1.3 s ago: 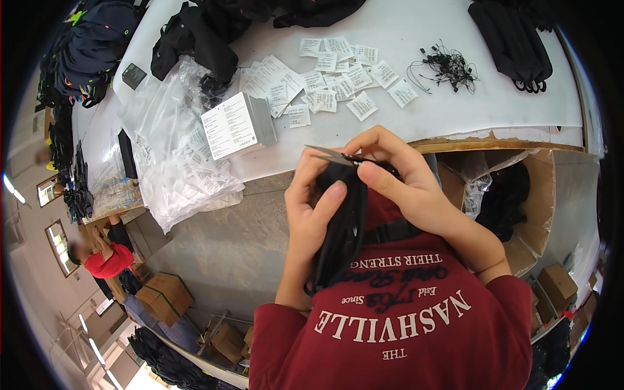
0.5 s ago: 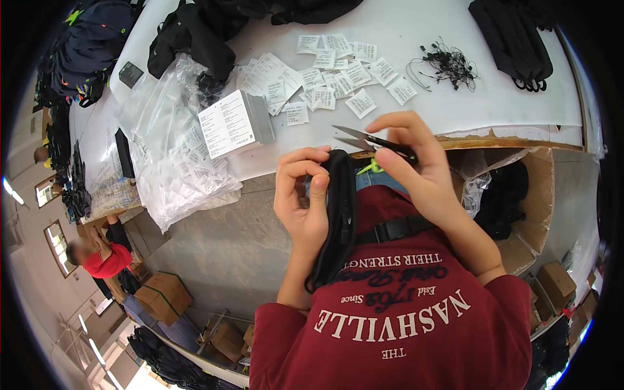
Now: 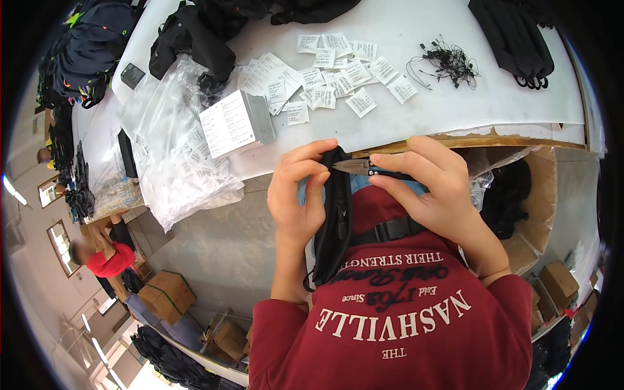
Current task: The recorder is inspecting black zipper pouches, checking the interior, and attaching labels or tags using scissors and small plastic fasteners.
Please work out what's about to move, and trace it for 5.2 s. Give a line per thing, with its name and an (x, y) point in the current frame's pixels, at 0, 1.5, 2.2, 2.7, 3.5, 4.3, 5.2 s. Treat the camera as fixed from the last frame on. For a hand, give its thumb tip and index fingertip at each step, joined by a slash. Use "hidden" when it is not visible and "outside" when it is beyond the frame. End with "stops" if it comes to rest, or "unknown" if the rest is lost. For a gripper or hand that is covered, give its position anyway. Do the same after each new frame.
black zipper pouch: (334, 214) (329, 212) (327, 213) (325, 213) (324, 211) (319, 211) (325, 206)
black thread snips with yellow cord: (372, 169) (363, 167) (350, 172) (349, 171) hidden (393, 126) (371, 145)
left hand: (328, 164)/(320, 164) (320, 167)/(309, 169) (305, 172)/(297, 172) (297, 170)/(295, 167) (299, 164)/(298, 164) (263, 154)/(273, 152) (272, 209)/(269, 205)
right hand: (379, 182)/(382, 161) (372, 180)/(375, 162) (361, 187)/(359, 168) (360, 189)/(357, 167) unknown

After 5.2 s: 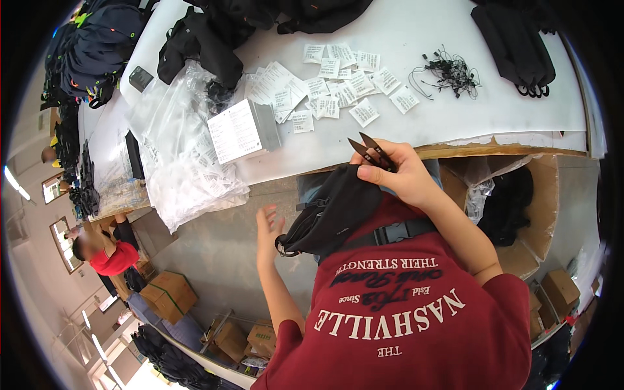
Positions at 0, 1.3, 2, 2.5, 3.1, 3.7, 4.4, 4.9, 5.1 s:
black zipper pouch: (330, 212) (341, 176) (347, 117) (354, 101) (353, 128) (357, 138) (358, 146) (370, 146) (376, 149)
black thread snips with yellow cord: (374, 155) (535, 133) (544, 140) stops
left hand: (277, 212)/(273, 208) (322, 164)/(361, 140) (348, 120)/(311, 69) (361, 142)/(238, 103) (264, 126)/(228, 113) (355, 157)/(356, 147) (365, 166)/(362, 156) (339, 159)/(321, 163) (348, 160)/(330, 165)
right hand: (358, 175)/(355, 167) (529, 134)/(541, 131) (403, 159)/(413, 114) (397, 145)/(402, 137) (391, 149)/(398, 145) (387, 142)/(397, 134) (376, 145)/(392, 140) (386, 147)/(404, 142) (397, 145)/(407, 138)

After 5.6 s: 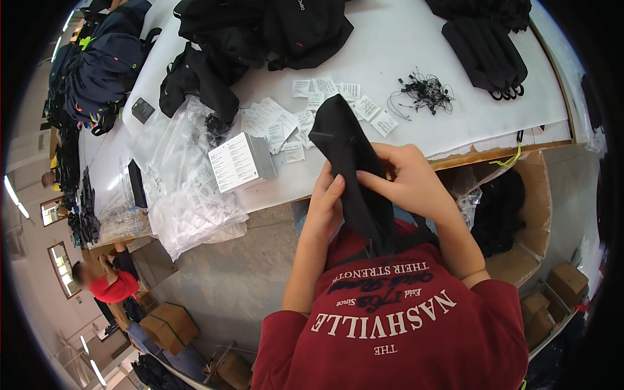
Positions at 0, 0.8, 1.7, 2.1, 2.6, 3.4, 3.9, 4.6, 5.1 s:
black zipper pouch: (353, 168) (352, 179) (314, 156) (304, 155) (298, 156) (279, 157) (303, 155) (408, 172) (517, 52)
left hand: (340, 176)/(346, 151) (343, 185)/(349, 162) (304, 145)/(320, 149) (295, 147)/(307, 146) (283, 145)/(297, 138) (260, 153)/(273, 141) (281, 166)/(298, 141) (313, 174)/(314, 156) (216, 157)/(195, 153)
right hand: (361, 179)/(359, 166) (374, 155)/(382, 148) (350, 222)/(352, 212) (348, 229)/(350, 220) (365, 215)/(361, 206) (371, 221)/(372, 215) (365, 180)/(342, 158) (431, 159)/(413, 142) (520, 71)/(522, 57)

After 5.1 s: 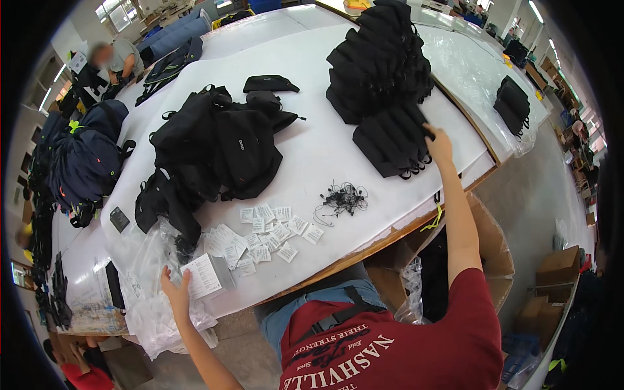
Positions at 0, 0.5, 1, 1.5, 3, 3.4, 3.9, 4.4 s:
black zipper pouch: (417, 124) (412, 131) (404, 133) stops
black and white hang tag: (201, 276) (198, 275) (192, 274) (284, 316) (283, 269) (289, 284) (289, 261) (279, 252)
black string tag fastener: hidden hidden (332, 210) (337, 178) (295, 257) (296, 269) (306, 258) (300, 250)
left hand: (184, 272)/(165, 266) (186, 273)/(176, 266) (165, 281)/(154, 273) (283, 316)/(281, 287) (288, 274)/(286, 265) (289, 269)/(288, 268) (214, 196)/(218, 198) (269, 242)/(260, 241)
right hand: (427, 137)/(426, 123) (420, 133)/(422, 133) (338, 214)/(338, 210) (342, 173)/(343, 168) (301, 259)/(300, 252) (297, 268)/(299, 266) (304, 259)/(304, 262) (299, 251)/(299, 254)

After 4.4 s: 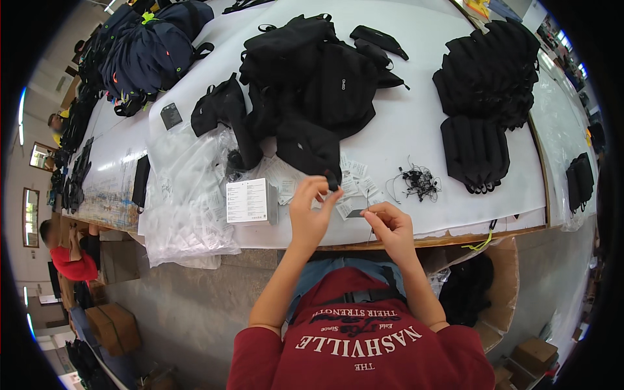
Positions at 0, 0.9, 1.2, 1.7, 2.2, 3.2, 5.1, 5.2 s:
black and white hang tag: (352, 208) (352, 237) (355, 234) (365, 248) (347, 256) (360, 255) hidden hidden
black string tag fastener: (367, 214) (356, 225) (358, 226) (359, 233) (346, 242) (349, 240) hidden hidden
black zipper pouch with white logo: (310, 151) (327, 198) (327, 198) (327, 198) (327, 198) (327, 198) (332, 241) (332, 242)
left hand: (339, 192)/(331, 188) (310, 216)/(310, 214) (339, 227)/(338, 225) (353, 239)/(354, 241) (338, 232)/(339, 236) (345, 239)/(341, 238) (315, 256)/(328, 246) (316, 257)/(328, 249)
right hand: (366, 215)/(363, 217) (371, 224)/(373, 218) (374, 223)/(372, 219) (368, 228)/(361, 219) (347, 251)/(353, 248) (355, 236)/(355, 238) (357, 249)/(356, 243) (355, 250)/(355, 242)

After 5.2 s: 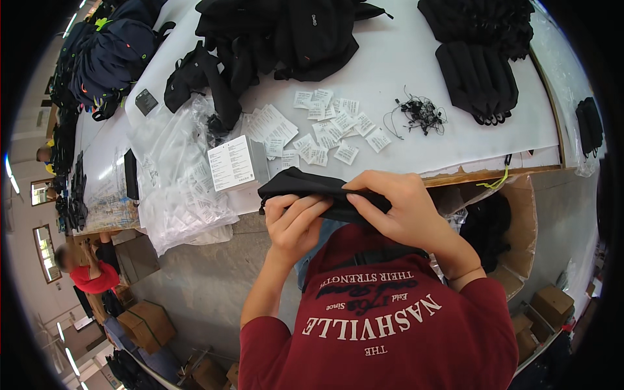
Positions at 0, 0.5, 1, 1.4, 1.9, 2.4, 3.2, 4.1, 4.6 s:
black and white hang tag: hidden (377, 201) (377, 154) (411, 124) (425, 123) (338, 191) hidden hidden hidden
black zipper pouch with white logo: (327, 194) (330, 187) (299, 183) (357, 259) (348, 240) (343, 194) (338, 189) (311, 168) (345, 187)
left hand: (314, 213)/(325, 202) (332, 216)/(328, 189) (287, 190)/(291, 174) (339, 270)/(359, 259) (323, 250)/(323, 243) (336, 214)/(334, 204) (328, 167)/(318, 154) (288, 163)/(298, 150) (352, 179)/(348, 164)
right hand: (354, 201)/(353, 191) (352, 196)/(335, 154) (378, 157)/(368, 153) (414, 107)/(406, 119) (436, 112)/(422, 113) (357, 196)/(360, 191) (363, 203)/(363, 191) (375, 161)/(362, 177) (375, 140)/(378, 129)

